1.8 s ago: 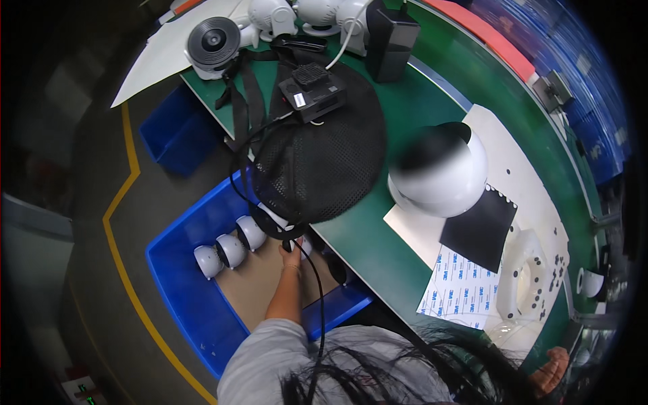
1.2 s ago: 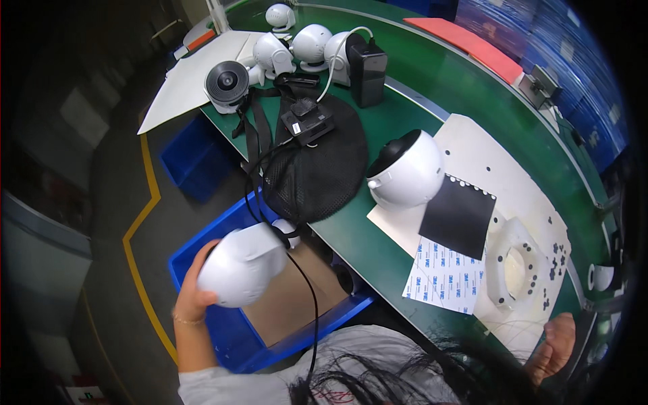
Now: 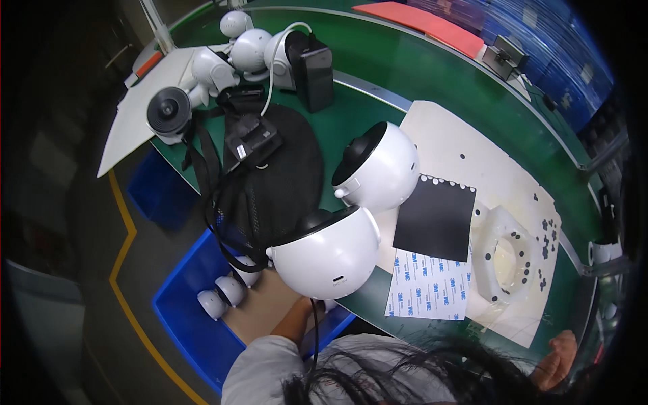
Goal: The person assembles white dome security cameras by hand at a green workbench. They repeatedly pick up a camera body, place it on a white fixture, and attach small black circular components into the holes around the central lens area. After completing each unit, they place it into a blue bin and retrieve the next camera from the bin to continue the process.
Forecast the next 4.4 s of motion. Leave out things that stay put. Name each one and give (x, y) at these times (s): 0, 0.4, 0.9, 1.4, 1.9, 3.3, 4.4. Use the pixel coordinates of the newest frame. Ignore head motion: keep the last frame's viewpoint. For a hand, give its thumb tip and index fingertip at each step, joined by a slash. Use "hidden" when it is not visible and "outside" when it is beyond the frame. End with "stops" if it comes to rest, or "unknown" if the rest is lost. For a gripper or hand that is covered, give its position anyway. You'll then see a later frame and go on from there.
white dome camera: (324, 304) (214, 374) (530, 267) (531, 268) (535, 269) (535, 269) (513, 270)
black sheet of adhesive pads: (435, 218) (435, 218) (446, 218) (469, 248) (474, 339) (484, 322) (470, 328)
white 3M backing sheet: (428, 286) (428, 286) (428, 286) (452, 297) (449, 384) (495, 352) (495, 352)
left hand: (322, 275)/(312, 271) (228, 370)/(245, 310) (480, 252)/(491, 200) (489, 264)/(490, 251) (490, 358)/(496, 313) (493, 310)/(497, 300) (471, 317)/(489, 307)
right hand: (550, 359)/(551, 351) (480, 381)/(503, 337) (533, 310)/(574, 265) (513, 334)/(559, 285) (516, 342)/(522, 321) (522, 323)/(536, 317) (553, 273)/(583, 245)

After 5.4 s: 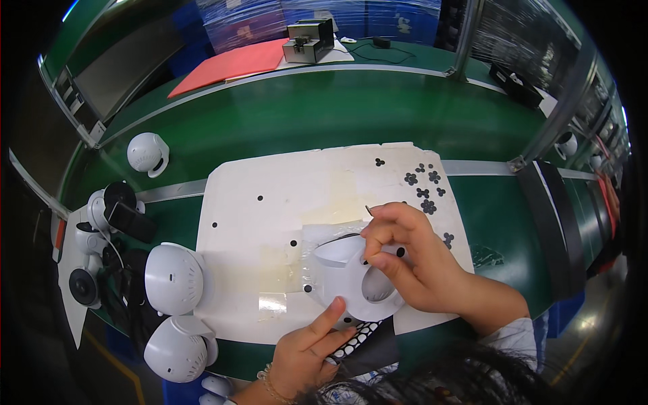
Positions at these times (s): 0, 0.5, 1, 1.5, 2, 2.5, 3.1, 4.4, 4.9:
white dome camera: (359, 275) (360, 276) (357, 276) (359, 278) (360, 279) (373, 275) (373, 274) (526, 130) (526, 130)
white dome camera: (147, 153) (147, 153) (147, 153) (147, 153) (147, 153) (147, 153) (147, 153) (327, 168) (368, 274)
black sheet of adhesive pads: (367, 346) (367, 346) (367, 345) (368, 344) (363, 343) (369, 342) (368, 342) (339, 358) (351, 347)
left hand: (338, 351)/(350, 328) (334, 351)/(352, 326) (342, 345)/(350, 327) (342, 343)/(352, 325) (337, 341)/(351, 323) (336, 339)/(348, 322) (339, 344)/(347, 328) (320, 362)/(314, 340) (328, 347)/(320, 339)
right hand: (377, 262)/(373, 214) (389, 279)/(380, 272) (374, 312)/(375, 307) (383, 323)/(380, 305) (388, 342)/(383, 337) (405, 300)/(403, 295) (406, 284)/(398, 263) (346, 135)/(351, 135) (423, 281)/(437, 238)

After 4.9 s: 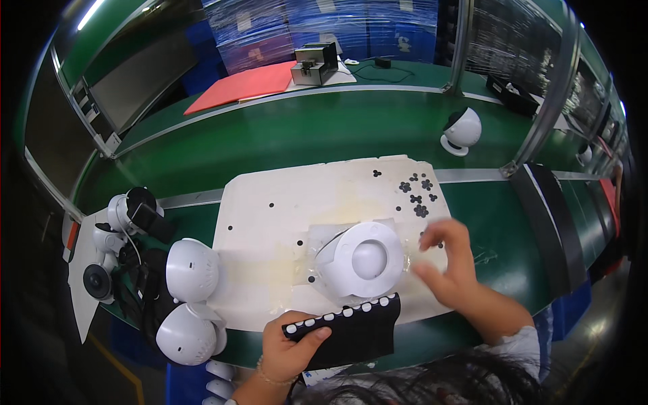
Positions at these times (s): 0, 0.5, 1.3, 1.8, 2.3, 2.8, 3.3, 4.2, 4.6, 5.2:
black sheet of adhesive pads: (347, 330) (355, 326) (351, 319) (355, 323) (374, 331) (375, 330) stops
left hand: (326, 329)/(320, 322) (332, 321)/(324, 315) (332, 318)/(321, 316) (338, 324)/(326, 321) (345, 348)/(344, 327) (344, 341)/(349, 330) (347, 336)/(357, 318) (347, 342)/(356, 318) (349, 340)/(357, 318) (347, 335)/(354, 317)
right hand: (408, 265)/(418, 227) (399, 309)/(390, 300) (400, 301)/(409, 281) (392, 329)/(392, 306) (387, 235)/(386, 174) (386, 238)/(387, 178) (360, 252)/(341, 216) (360, 252)/(350, 212) (359, 250)/(347, 211) (383, 285)/(381, 278)

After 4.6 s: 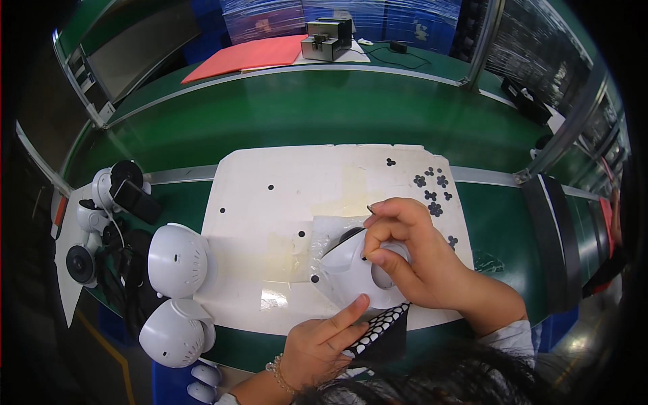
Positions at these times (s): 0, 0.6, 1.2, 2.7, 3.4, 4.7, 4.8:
white dome camera: (177, 260) (177, 260) (177, 260) (177, 260) (177, 260) (180, 248) (194, 229)
white dome camera: (364, 267) (372, 267) (377, 266) (405, 263) (403, 265) (535, 144) (535, 144)
black sheet of adhesive pads: (380, 334) (379, 334) (379, 336) (382, 329) (382, 330) (335, 361) (340, 357)
left hand: (351, 347)/(363, 326) (350, 342)/(360, 325) (355, 338)/(359, 326) (359, 334)/(356, 326) (360, 335)/(355, 325) (337, 372)/(344, 359) (340, 369)/(347, 354)
right hand: (377, 255)/(372, 211) (399, 296)/(397, 288) (391, 301)/(389, 299) (421, 277)/(418, 270) (412, 279)/(401, 264) (236, 294)/(216, 276) (238, 269)/(228, 254)

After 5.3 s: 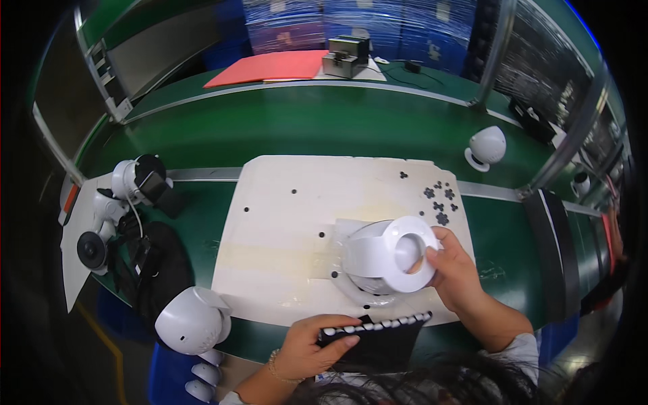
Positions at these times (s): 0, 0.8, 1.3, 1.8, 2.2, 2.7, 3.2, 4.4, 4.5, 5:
black sheet of adhesive pads: (377, 341) (386, 327) (383, 326) (388, 325) stops
left hand: (356, 337)/(356, 318) (361, 324)/(350, 322) (356, 325)/(347, 323) (361, 335)/(362, 323) (361, 336)/(374, 319) (359, 337)/(371, 317) (358, 337)/(372, 317) (359, 330)/(370, 314) stops
right hand: (427, 250)/(419, 238) (421, 314)/(423, 305) (435, 309)/(434, 303) (424, 334)/(419, 321) (427, 243)/(445, 189) (429, 246)/(447, 214) (397, 245)/(404, 193) (400, 303)/(399, 291) (403, 308)/(400, 293) (424, 285)/(424, 278)

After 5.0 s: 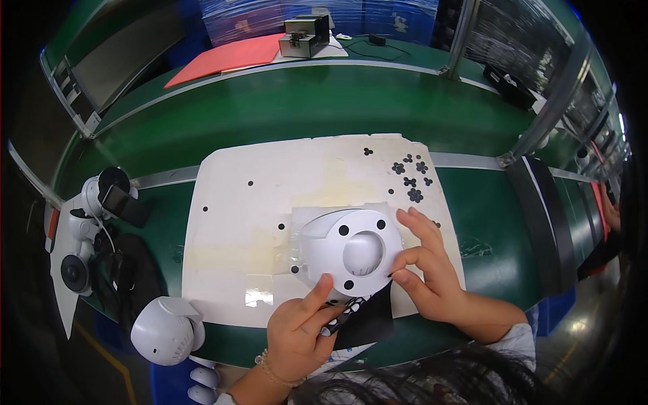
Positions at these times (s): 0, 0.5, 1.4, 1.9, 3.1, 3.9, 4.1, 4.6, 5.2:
white dome camera: (350, 252) (352, 252) (351, 249) (433, 106) (475, 120) stops
white dome camera: (166, 330) (166, 330) (166, 330) (166, 330) (230, 273) (352, 250) stops
black sheet of adhesive pads: (363, 318) (364, 319) (364, 317) (369, 335) (318, 355) (354, 332) (352, 331) (347, 328) (367, 320)
left hand: (328, 324)/(338, 307) (330, 325)/(338, 307) (337, 326)/(342, 310) (343, 349)/(357, 335) (324, 382)/(326, 360) (338, 323)/(331, 310) (340, 320)/(333, 310) (336, 319)/(324, 310) (341, 325)/(344, 311)
right hand: (396, 275)/(395, 268) (392, 279)/(390, 272) (389, 267)/(375, 257) (432, 136)/(426, 126) (262, 239)/(261, 234) (361, 318)/(359, 311) (366, 320)/(364, 316) (379, 330)/(364, 334) (399, 261)/(406, 222)

